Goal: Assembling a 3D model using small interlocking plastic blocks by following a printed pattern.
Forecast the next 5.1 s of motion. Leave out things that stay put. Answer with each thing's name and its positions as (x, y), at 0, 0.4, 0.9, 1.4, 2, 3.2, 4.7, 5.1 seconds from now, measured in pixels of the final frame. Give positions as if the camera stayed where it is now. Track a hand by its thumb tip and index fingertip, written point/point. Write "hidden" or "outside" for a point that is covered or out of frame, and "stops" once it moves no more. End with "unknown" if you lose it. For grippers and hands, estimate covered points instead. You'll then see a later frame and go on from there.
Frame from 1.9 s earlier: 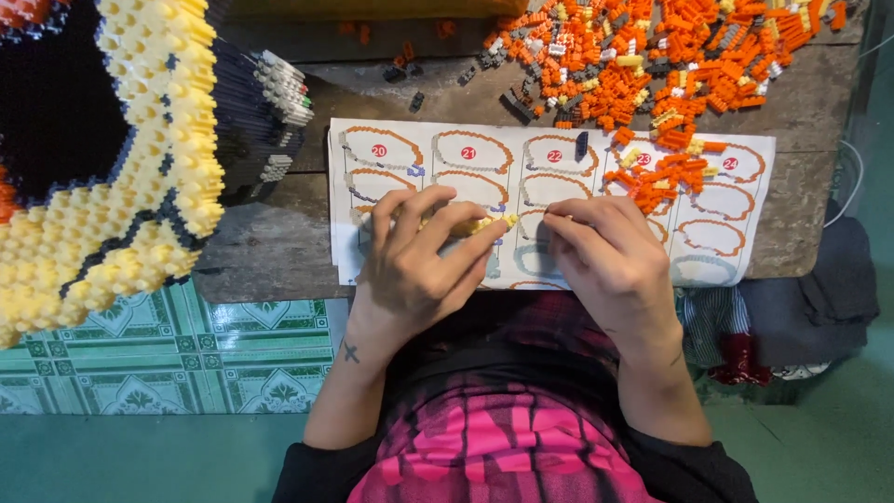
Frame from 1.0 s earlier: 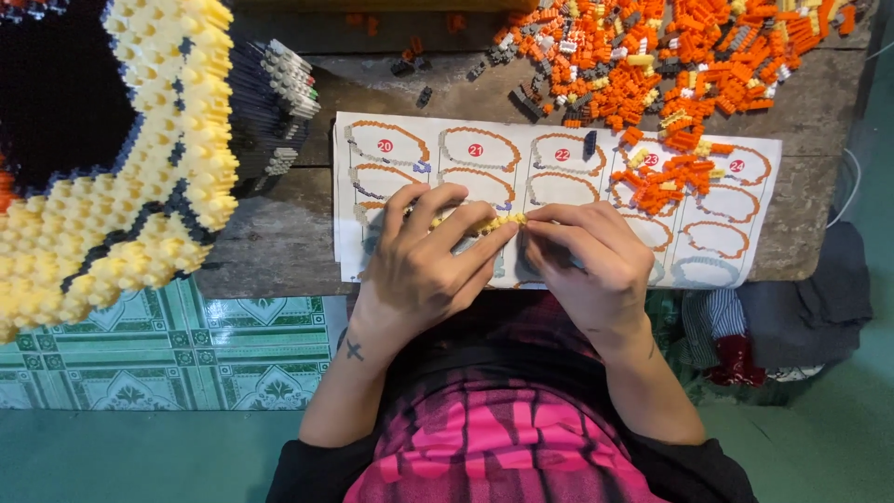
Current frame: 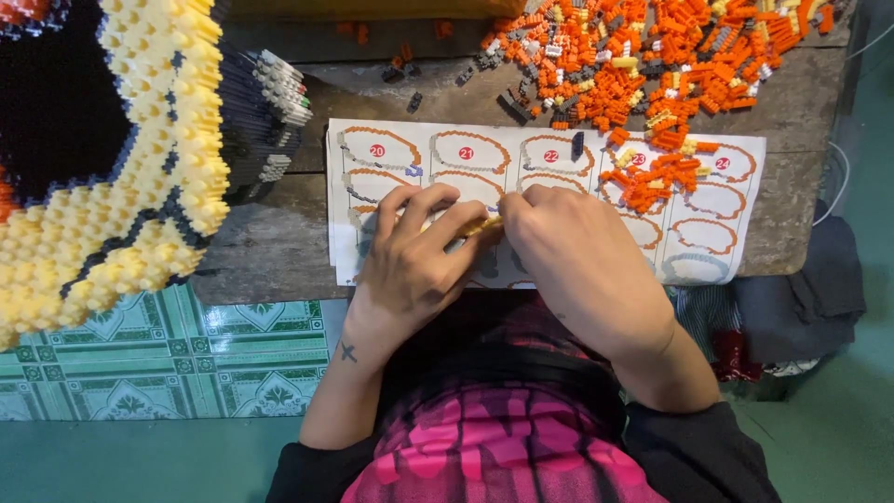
dark navy block: (577, 145) (577, 145) (580, 142) hidden hidden (511, 227) (511, 219) (508, 212)
left hand: (487, 231)/(475, 235) (479, 233)/(498, 224) (491, 230)/(499, 226) (489, 233)/(496, 226) (483, 234)/(494, 223) (485, 233)/(494, 222) (484, 234)/(493, 220) (471, 221)/(481, 220)
right hand: (539, 234)/(529, 236) (551, 218)/(540, 219) (578, 154)/(599, 143) (571, 186)/(569, 174) (547, 219)/(541, 211) (520, 229)/(522, 224) (520, 237)/(519, 223) (607, 134)/(621, 121)

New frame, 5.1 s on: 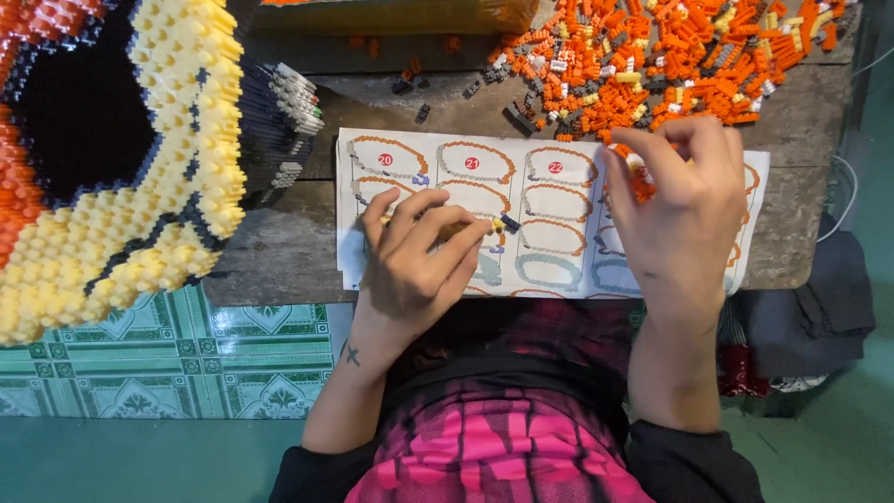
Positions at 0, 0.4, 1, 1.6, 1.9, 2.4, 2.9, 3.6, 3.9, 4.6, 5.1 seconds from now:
yellow and black block strip: (444, 226) (442, 225) (446, 236) (448, 241) (448, 244) (447, 244) (446, 244) (446, 232) (443, 232) (437, 221) (436, 220)
right hand: (608, 148)/(622, 135) (596, 165)/(597, 162) (563, 221)/(549, 224) (541, 237)/(519, 243) (530, 227)/(519, 240) (523, 230)/(521, 237) (519, 230)/(519, 228) (523, 227)/(517, 228) (572, 201)/(565, 198) (622, 190)/(642, 180) (609, 213)/(605, 214)

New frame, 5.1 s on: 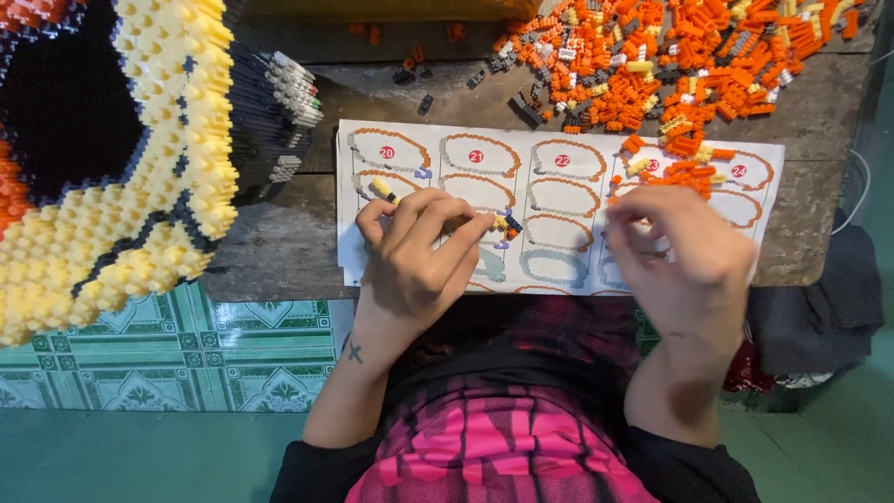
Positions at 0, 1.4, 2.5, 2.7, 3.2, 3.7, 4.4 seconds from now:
small orange block: (613, 201) (537, 237) (526, 236) stops
left hand: (466, 219)/(487, 223) (485, 229)/(494, 228) stops
right hand: (618, 208)/(614, 209) (535, 238)/(538, 244) (521, 234)/(529, 244) (523, 231)/(529, 244) (530, 232)/(527, 240) (531, 236)/(526, 240) (542, 235)/(536, 238)

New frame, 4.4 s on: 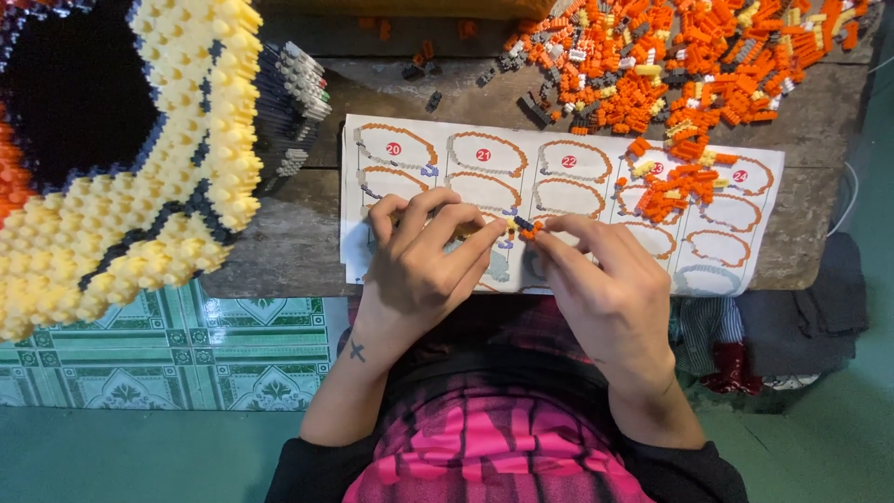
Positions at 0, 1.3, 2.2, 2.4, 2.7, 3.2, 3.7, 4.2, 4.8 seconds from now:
yellow and black block strip: (448, 224) (449, 189) (458, 195) stops
small orange block: (524, 233) (508, 247) hidden hidden hidden hidden hidden hidden hidden
small orange block: (532, 233) (518, 250) stops
left hand: (493, 228)/(498, 227) (481, 229)/(500, 223) (512, 246)/(506, 238) stops
right hand: (548, 236)/(543, 238) (646, 176)/(633, 181) (567, 247)/(572, 239) (565, 243)/(566, 237) (547, 257)/(549, 246) (538, 260)/(538, 252) (536, 258)/(536, 250) (533, 256)/(537, 251) (654, 174)/(645, 162)

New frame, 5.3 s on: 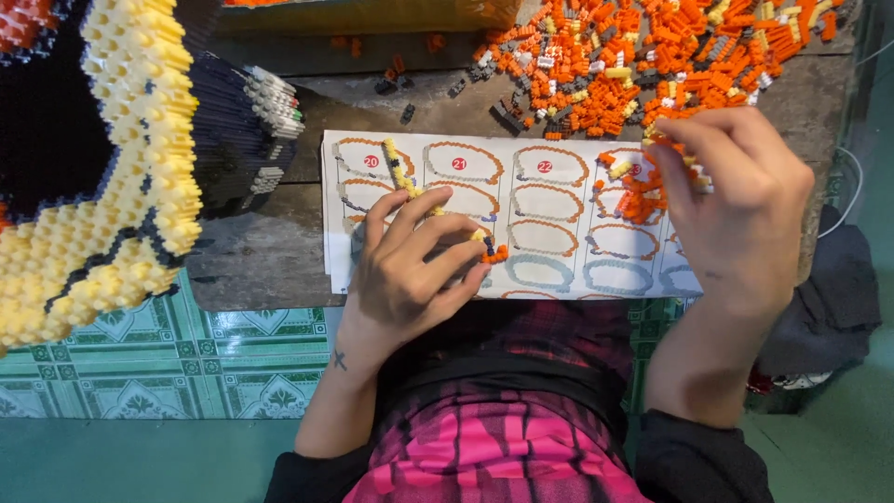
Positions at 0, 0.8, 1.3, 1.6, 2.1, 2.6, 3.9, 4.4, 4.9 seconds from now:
small orange block: hidden hidden (494, 249) (494, 250) (494, 249) (505, 245) (504, 231) stops
left hand: (485, 256)/(477, 251) (482, 256)/(480, 243) (482, 259)/(483, 241) (481, 258)/(480, 243) (481, 258)/(482, 241) (479, 259)/(485, 243) (481, 250)/(493, 233) stops
right hand: (657, 137)/(665, 123) (531, 246)/(525, 235) (520, 247)/(504, 244) (517, 247)/(502, 243) (510, 254)/(500, 244) (617, 198)/(613, 192) (629, 184)/(640, 179) (624, 192)/(648, 191) (585, 230)/(595, 222)

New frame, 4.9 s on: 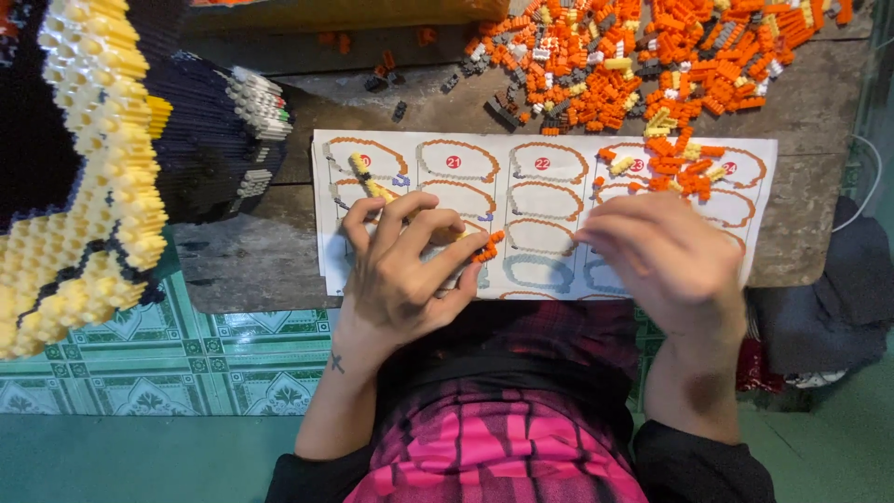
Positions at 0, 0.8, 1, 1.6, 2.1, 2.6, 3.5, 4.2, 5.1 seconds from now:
small orange block: (496, 238) (493, 237) (492, 237) (486, 242) hidden hidden hidden (492, 228) (489, 221)
small orange block: hidden hidden (499, 230) (489, 234) (490, 235) (489, 235) (490, 236) (500, 217) (495, 207)
right hand: (582, 232)/(593, 223) (531, 232)/(517, 223) (522, 236)/(505, 226) (509, 230)/(497, 223) (508, 230)/(501, 223) (500, 230)/(499, 223) (505, 234)/(502, 229) (614, 164)/(623, 153) (565, 237)/(561, 225)

